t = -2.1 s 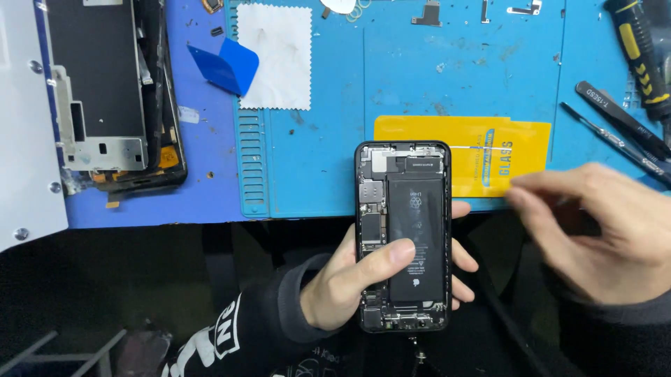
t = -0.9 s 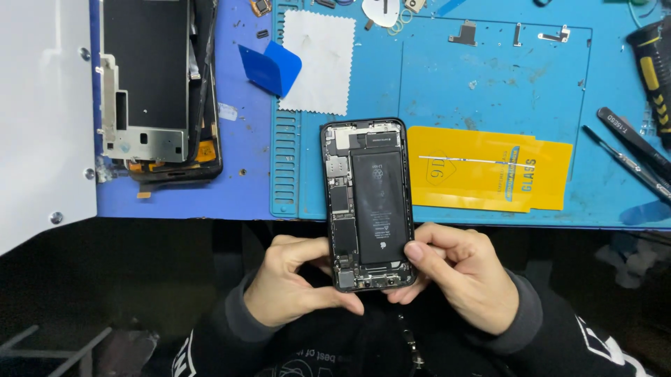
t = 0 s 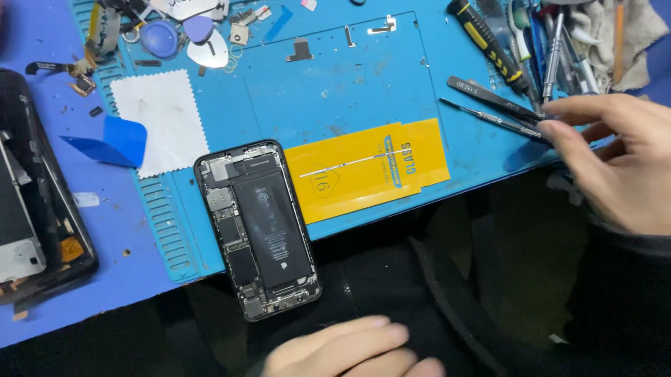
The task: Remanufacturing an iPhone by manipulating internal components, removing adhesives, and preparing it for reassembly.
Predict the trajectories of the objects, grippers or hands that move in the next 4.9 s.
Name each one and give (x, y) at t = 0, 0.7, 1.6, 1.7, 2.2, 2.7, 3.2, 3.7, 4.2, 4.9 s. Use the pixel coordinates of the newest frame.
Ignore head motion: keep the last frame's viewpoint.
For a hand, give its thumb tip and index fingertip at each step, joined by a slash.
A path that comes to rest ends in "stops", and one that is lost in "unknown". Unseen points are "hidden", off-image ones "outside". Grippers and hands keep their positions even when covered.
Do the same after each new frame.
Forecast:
black curved tweezers: (497, 101) (493, 105) (538, 138) (538, 162) (517, 190) (513, 193) (516, 194) (508, 197) stops
left hand: (421, 370)/(430, 360) (438, 251)/(429, 182) (426, 223)/(425, 177) (426, 220)/(425, 178) (424, 216)/(426, 176) stops
right hand: (546, 123)/(552, 105) (542, 127)/(546, 97) (499, 145)/(496, 132) (477, 150)/(477, 149) (449, 165)/(496, 167) (447, 168)/(493, 173) (453, 163)/(490, 178) (446, 174)/(487, 176) (444, 172)/(489, 175) (447, 166)/(489, 179)

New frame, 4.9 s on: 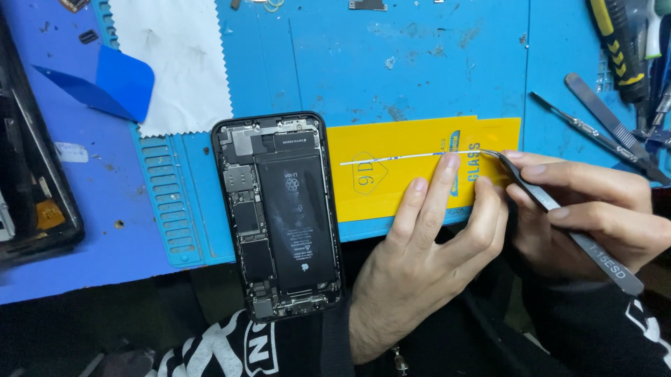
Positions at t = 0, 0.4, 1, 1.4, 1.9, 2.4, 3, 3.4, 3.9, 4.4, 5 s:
black curved tweezers: (566, 218) (568, 217) (569, 218) (570, 217) (570, 217) (572, 215) (573, 205) (576, 203) (579, 195) (582, 167) (584, 166)
right hand: (512, 177)/(564, 204) (512, 181)/(567, 204) (512, 179)/(559, 208) (509, 179)/(562, 204) (511, 181)/(564, 202) (510, 180)/(579, 196) (513, 171)/(547, 177) (523, 169)/(564, 179) (527, 174)/(566, 175) (540, 154)/(571, 158) (540, 154)/(575, 156)

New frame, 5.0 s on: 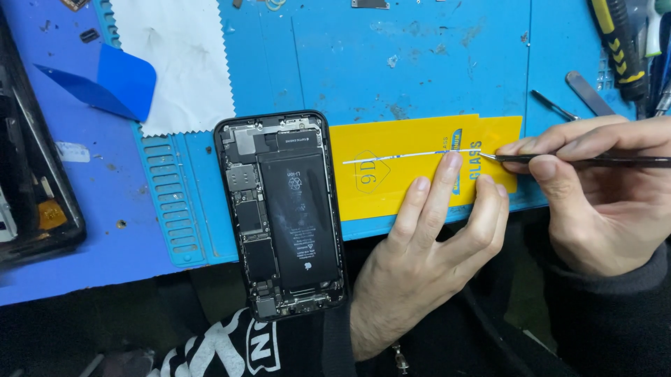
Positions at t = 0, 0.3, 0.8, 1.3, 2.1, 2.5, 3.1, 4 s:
black curved tweezers: (585, 161) (583, 170) (579, 190) (577, 195) (578, 194) (578, 178) stops
right hand: (540, 149)/(576, 151) (537, 151)/(573, 162) (530, 166)/(563, 174) (524, 160)/(559, 173) (526, 160)/(551, 177) (545, 155)/(568, 169) (530, 158)/(558, 168) (530, 160)/(562, 167)

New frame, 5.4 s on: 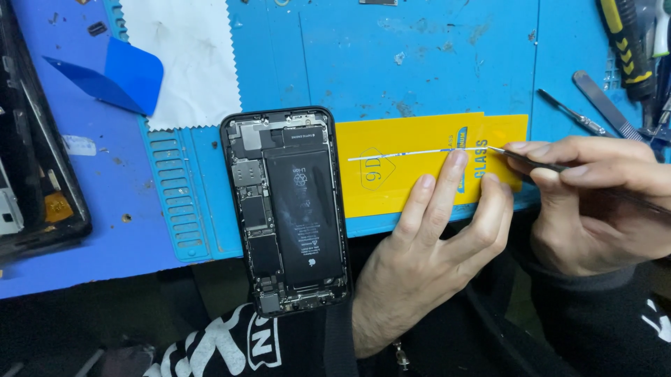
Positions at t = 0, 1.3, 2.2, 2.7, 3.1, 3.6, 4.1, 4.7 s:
black curved tweezers: (587, 180) (582, 188) (587, 209) (580, 219) (549, 224) (552, 230) (551, 238) (542, 267)
left hand: (477, 223)/(500, 186) (477, 222)/(495, 185) (480, 227)/(498, 185) (485, 234)/(498, 190) (464, 258)/(473, 206) (468, 241)/(473, 198) (463, 250)/(482, 197) (464, 256)/(490, 199)
right hand: (545, 155)/(572, 170) (532, 164)/(566, 167) (534, 176)/(567, 182) (508, 178)/(558, 178) (499, 180)/(535, 193) (504, 180)/(540, 198) (493, 189)/(525, 197) (478, 214)/(494, 205)

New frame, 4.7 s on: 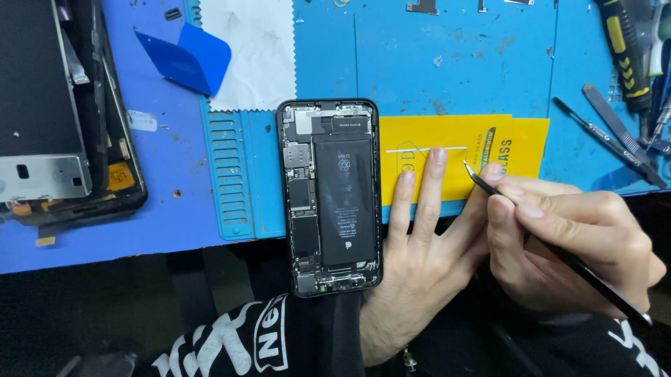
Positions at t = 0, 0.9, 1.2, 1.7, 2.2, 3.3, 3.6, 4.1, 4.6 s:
black curved tweezers: (559, 247) (600, 245) (591, 227) (528, 199) (532, 207) (534, 256) (535, 266) (569, 207) (557, 158)
thin white adhesive strip: (446, 149) (447, 146) (447, 146) (447, 143) (448, 148) (423, 179) (421, 185) (465, 163) (465, 125)
yellow 9D glass backing sheet: (461, 159) (459, 155) (459, 155) (459, 155) (463, 156) (461, 154) (460, 154) (453, 152) (438, 153)
left hand: (481, 247)/(507, 191) (477, 237)/(495, 183) (476, 232)/(494, 180) (470, 249)/(482, 190) (463, 251)/(479, 193) (470, 252)/(494, 190) (471, 237)/(493, 186) (475, 269)/(498, 211) (285, 292)/(264, 269)
right hand: (498, 203)/(515, 192) (572, 224)/(590, 225) (536, 194)/(572, 196) (477, 171)/(510, 175) (478, 169)/(518, 181) (468, 210)/(476, 223) (475, 222)/(480, 227) (514, 212)/(530, 229) (546, 167)/(559, 172)

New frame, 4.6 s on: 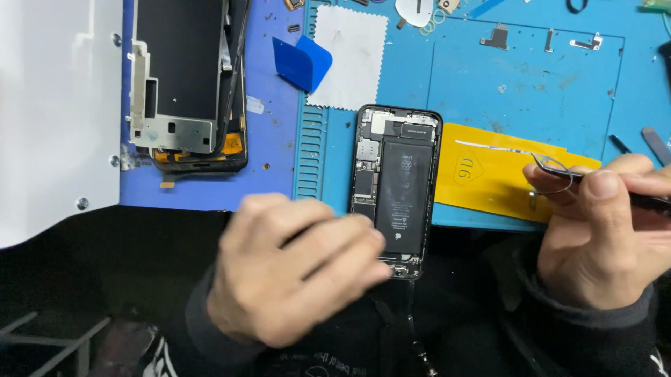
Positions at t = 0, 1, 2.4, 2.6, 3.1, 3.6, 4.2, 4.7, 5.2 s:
opened iPhone with exposed battery: (394, 192) (413, 194) (414, 196) (413, 197) (413, 197) stops
black curved tweezers: (624, 197) (534, 144) (520, 141) (522, 145) (520, 143) stops
thin white adhesive strip: (530, 154) (476, 129) (452, 116) (452, 118) (451, 117) (452, 118) (448, 119) stops
left hand: (379, 261)/(371, 235) (385, 132)/(362, 99) (398, 140)/(382, 94) (397, 140)/(380, 95) (393, 141)/(379, 96) (395, 136)/(379, 93) (406, 136)/(383, 90) (401, 132)/(381, 91) (400, 137)/(386, 94)
right hand: (611, 203)/(625, 210) (531, 150)/(525, 173) (515, 142)/(532, 144) (515, 152)/(525, 160) (512, 145)/(525, 157) (512, 147)/(526, 155) (507, 144)/(527, 149) (503, 145)/(526, 149) (501, 143)/(522, 150)

